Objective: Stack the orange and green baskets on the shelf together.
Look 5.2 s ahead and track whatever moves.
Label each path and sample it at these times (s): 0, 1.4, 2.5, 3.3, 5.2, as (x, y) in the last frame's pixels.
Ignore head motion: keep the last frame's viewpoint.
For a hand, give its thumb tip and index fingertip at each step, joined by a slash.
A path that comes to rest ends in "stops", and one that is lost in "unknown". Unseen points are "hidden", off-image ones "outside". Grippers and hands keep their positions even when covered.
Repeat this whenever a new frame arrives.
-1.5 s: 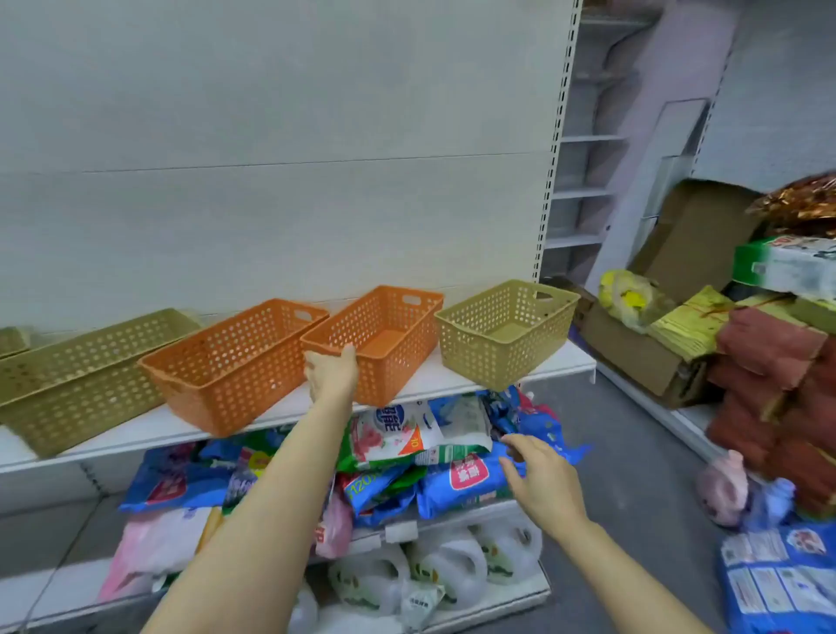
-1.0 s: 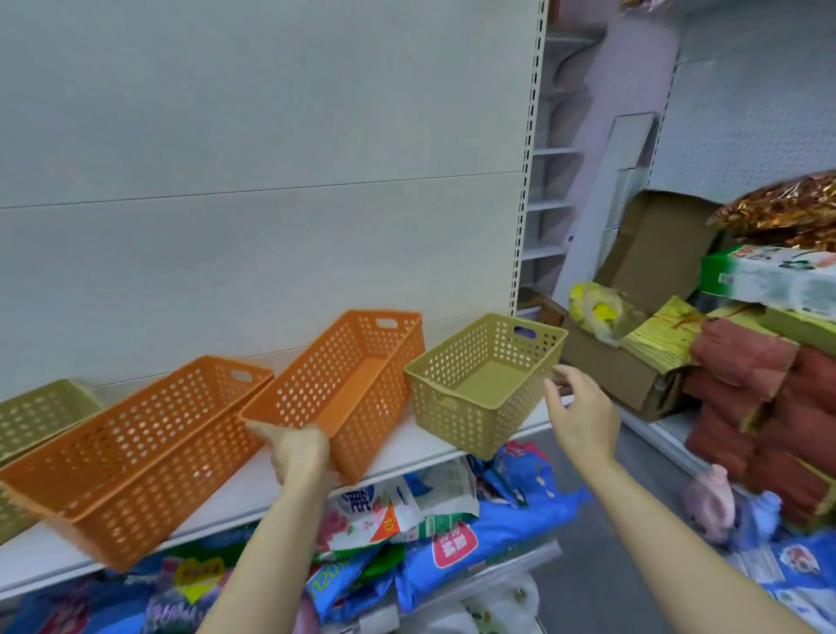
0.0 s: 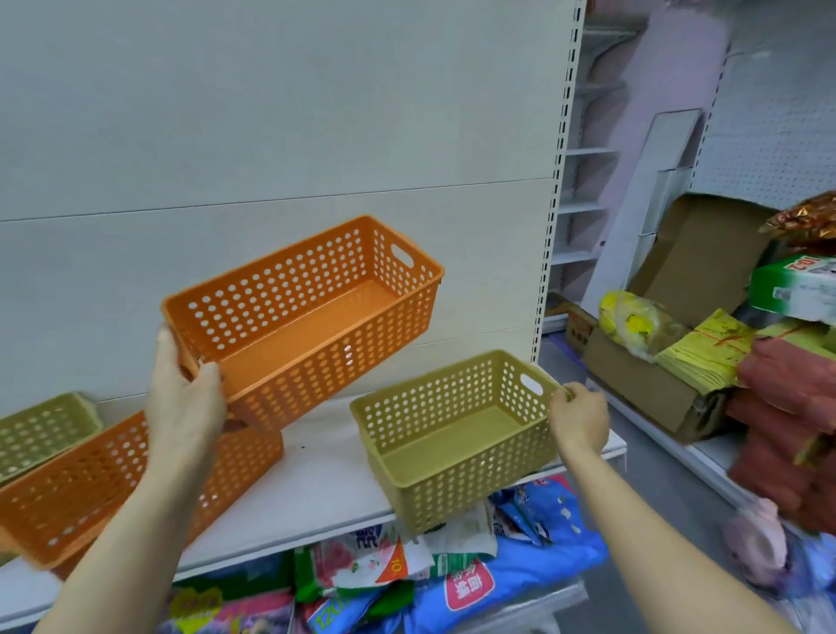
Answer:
green perforated basket: (460, 438) (413, 445) stops
orange perforated basket: (307, 323) (415, 374) (404, 403) stops
orange perforated basket: (111, 490) (111, 490) (111, 490) (71, 511) (376, 328)
green perforated basket: (42, 434) (42, 434) (42, 434) (42, 434) (75, 244)
left hand: (209, 367)/(198, 322) (346, 398)/(330, 365) (177, 452)/(108, 438) outside outside
right hand: (566, 389)/(558, 392) (531, 353)/(522, 339) (440, 375)/(451, 359) (229, 462)/(240, 416) (496, 300)/(510, 281)

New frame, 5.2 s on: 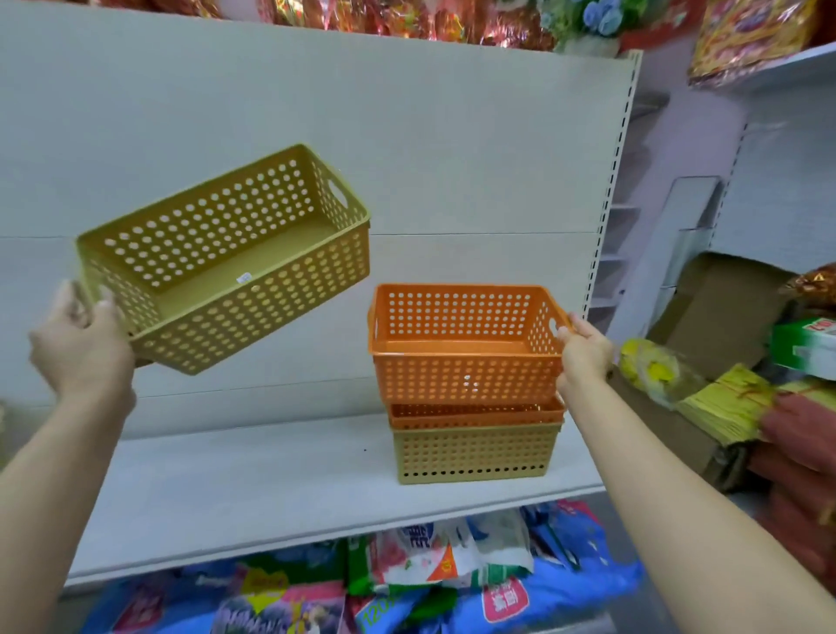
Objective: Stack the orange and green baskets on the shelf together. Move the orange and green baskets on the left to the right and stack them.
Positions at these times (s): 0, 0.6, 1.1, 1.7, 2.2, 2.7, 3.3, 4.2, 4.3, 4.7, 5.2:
orange perforated basket: (468, 342) (479, 370) (485, 391) (485, 391) (486, 394) (475, 407) stops
green perforated basket: (229, 259) (375, 280) (462, 319) (475, 362) (478, 361) (474, 374) stops
left hand: (92, 295)/(101, 293) (265, 285)/(276, 270) (370, 308)/(348, 293) (422, 368)/(406, 345) (404, 373)/(401, 351) (405, 381)/(377, 359) (139, 463)/(116, 459) outside outside outside outside
right hand: (558, 330)/(567, 316) (557, 350)/(562, 341) (579, 343)/(566, 359) (565, 363)/(560, 357) (565, 358)/(552, 351) (563, 372)/(568, 364) (292, 439)/(318, 416) outside outside outside/(23, 410) (55, 429)/(60, 403)

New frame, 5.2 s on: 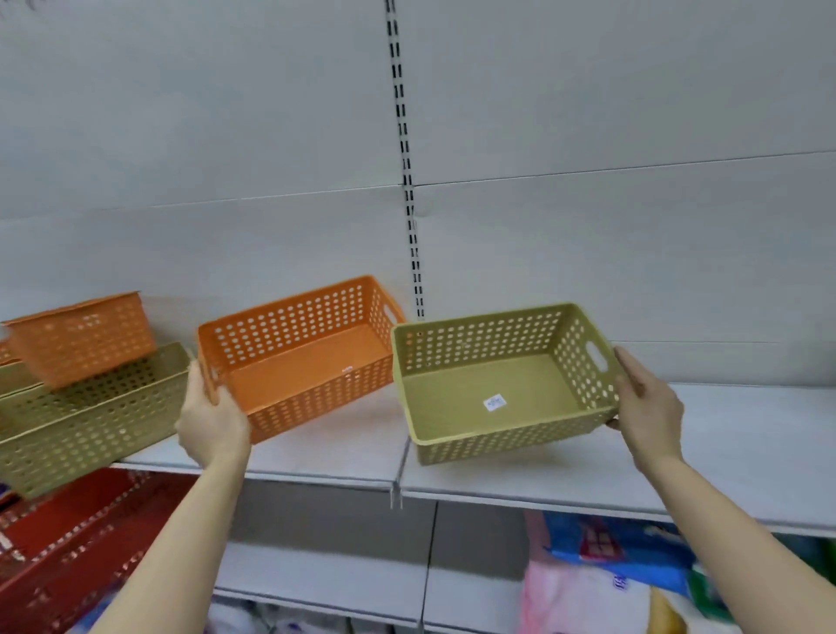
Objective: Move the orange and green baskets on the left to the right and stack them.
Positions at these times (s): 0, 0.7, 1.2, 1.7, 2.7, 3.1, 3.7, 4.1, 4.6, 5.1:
green perforated basket: (503, 382) outside outside outside outside outside outside outside outside outside
orange perforated basket: (300, 356) (669, 269) outside outside outside outside outside outside outside outside
left hand: (219, 387)/(203, 360) (604, 308)/(577, 268) outside outside outside outside outside outside (801, 464)/(750, 406) outside
right hand: (618, 368)/(613, 342) outside unknown

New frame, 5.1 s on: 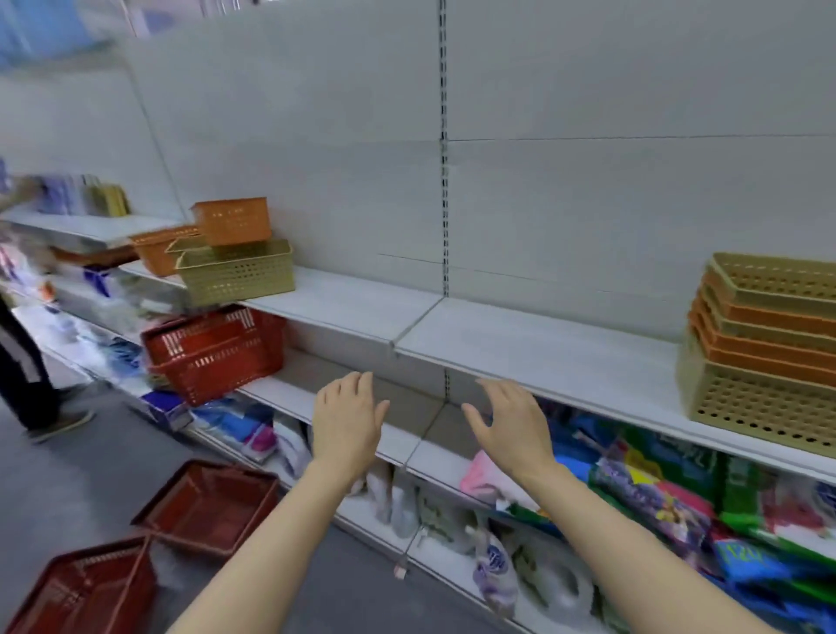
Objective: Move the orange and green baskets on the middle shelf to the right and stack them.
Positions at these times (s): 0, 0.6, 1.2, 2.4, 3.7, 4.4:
green perforated basket: (238, 273) (238, 273) (238, 273) (236, 277) (371, 273) (537, 246)
orange perforated basket: (232, 220) (232, 220) (232, 220) (241, 218) (472, 257) (790, 247)
left hand: (380, 425)/(361, 398) (223, 387)/(206, 368) (183, 281)/(172, 283) (189, 272)/(178, 252) (310, 267)/(311, 240) (473, 248)/(470, 208)
right hand: (467, 405)/(480, 390) (300, 346)/(313, 331) (263, 254)/(275, 249) (253, 211)/(265, 213) (518, 323)/(554, 299) outside

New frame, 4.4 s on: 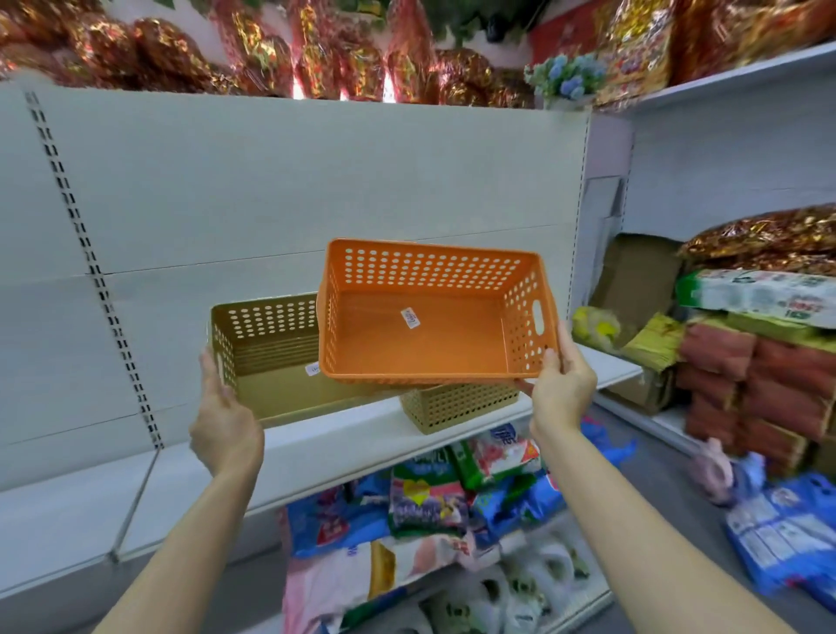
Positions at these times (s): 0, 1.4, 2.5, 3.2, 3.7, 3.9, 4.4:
green perforated basket: (281, 359) (465, 311) (476, 319) stops
orange perforated basket: (438, 314) (447, 245) (428, 315) (413, 320) (417, 308) stops
left hand: (220, 385)/(198, 347) (413, 297)/(402, 300) (413, 298)/(401, 296) (411, 309)/(389, 307) (429, 354)/(397, 343) (390, 419)/(355, 414) outside
right hand: (547, 352)/(561, 317) (555, 249)/(550, 231) (522, 280)/(509, 292) (514, 291)/(507, 291) (471, 341)/(466, 328) (438, 390)/(432, 379) outside/(280, 624)

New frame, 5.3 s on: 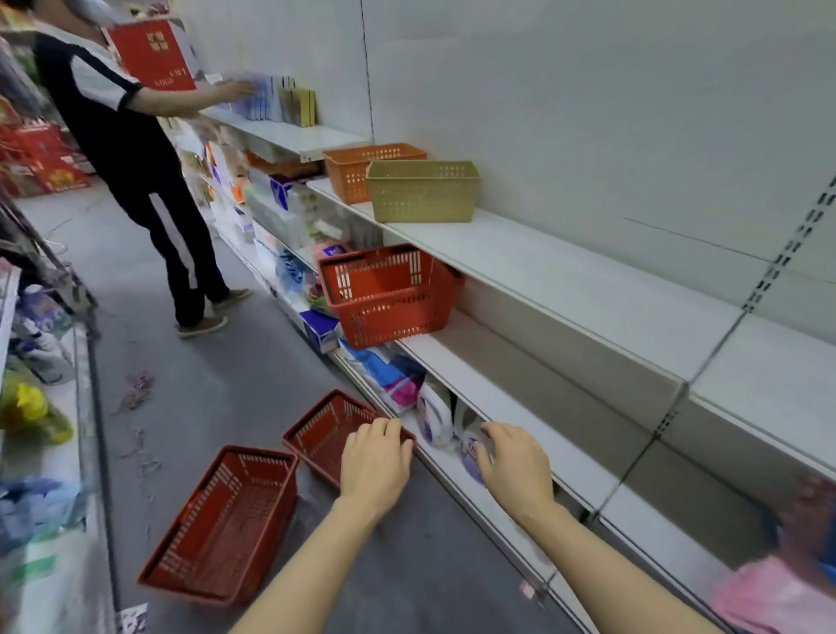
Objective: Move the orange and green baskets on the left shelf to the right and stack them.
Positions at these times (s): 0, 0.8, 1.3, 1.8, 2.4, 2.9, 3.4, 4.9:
green perforated basket: (422, 191) (422, 191) (426, 203) (429, 209) (532, 242) (648, 290) outside hidden
orange perforated basket: (359, 169) (359, 169) (364, 164) (367, 163) (421, 170) (530, 182) (744, 186) hidden
left hand: (402, 462)/(393, 447) (339, 209)/(333, 212) (333, 152)/(309, 165) (336, 163)/(327, 155) (366, 181)/(358, 159) (459, 189)/(460, 160) (623, 189)/(622, 153) unknown
right hand: (481, 456)/(485, 445) (450, 220)/(456, 215) (470, 174)/(482, 177) (472, 176)/(464, 171) (598, 249)/(616, 235) (786, 360)/(825, 346) outside unknown

